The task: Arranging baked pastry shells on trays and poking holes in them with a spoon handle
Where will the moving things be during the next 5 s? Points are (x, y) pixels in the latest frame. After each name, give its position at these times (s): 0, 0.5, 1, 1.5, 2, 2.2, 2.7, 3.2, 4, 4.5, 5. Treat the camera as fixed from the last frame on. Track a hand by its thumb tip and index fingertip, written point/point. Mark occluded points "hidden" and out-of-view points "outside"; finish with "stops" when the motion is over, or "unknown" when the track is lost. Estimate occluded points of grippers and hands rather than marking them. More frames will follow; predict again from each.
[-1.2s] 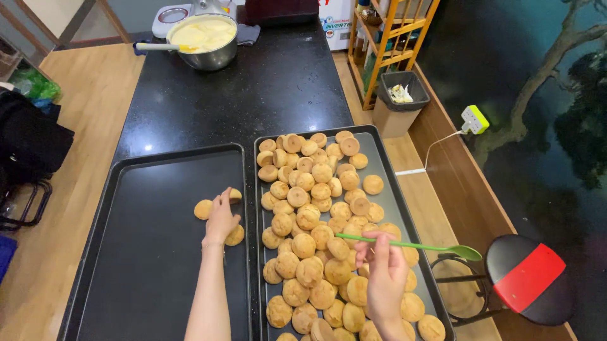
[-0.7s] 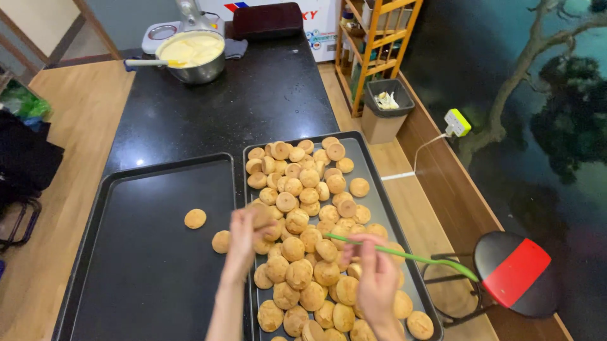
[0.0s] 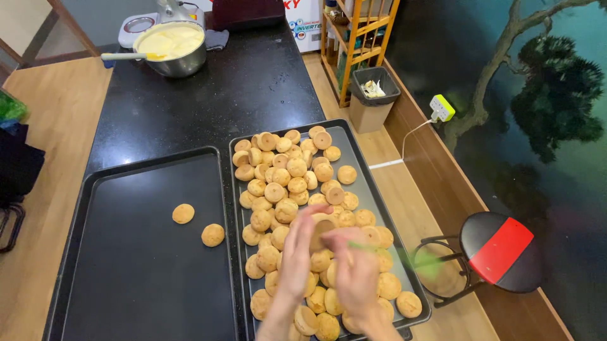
green long-handled spoon: (389, 253) (406, 217) (438, 222) (447, 236) (352, 257) (363, 277) (384, 280) (382, 210) (343, 259) (318, 287) (376, 229)
round baked pastry shell: (321, 234) (338, 226) (351, 164) (338, 157) stops
round baked pastry shell: (183, 213) (183, 213) (183, 213) (220, 223) (277, 239) (296, 248) (328, 232) (326, 186) hidden hidden hidden
round baked pastry shell: (212, 235) (212, 235) (212, 235) (212, 235) (212, 235) (212, 235) (212, 235) (212, 235) (219, 244) (252, 272) (311, 233)
left hand: (312, 219)/(330, 210) (351, 236)/(347, 206) (362, 170)/(359, 153) (200, 195)/(184, 177) (257, 219)/(289, 227) (282, 230)/(311, 240) (345, 237)/(341, 216) (335, 187)/(336, 176) (200, 232)/(226, 227) (241, 246)/(270, 261) (295, 223)/(317, 221)
right hand: (339, 239)/(322, 240) (373, 219)/(357, 226) (422, 212)/(408, 210) (426, 224)/(412, 225) (311, 245)/(296, 245) (314, 257)/(303, 254) (352, 250)/(346, 240) (377, 205)/(365, 211) (301, 250)/(287, 245) (273, 276)/(258, 274) (351, 227)/(335, 233)

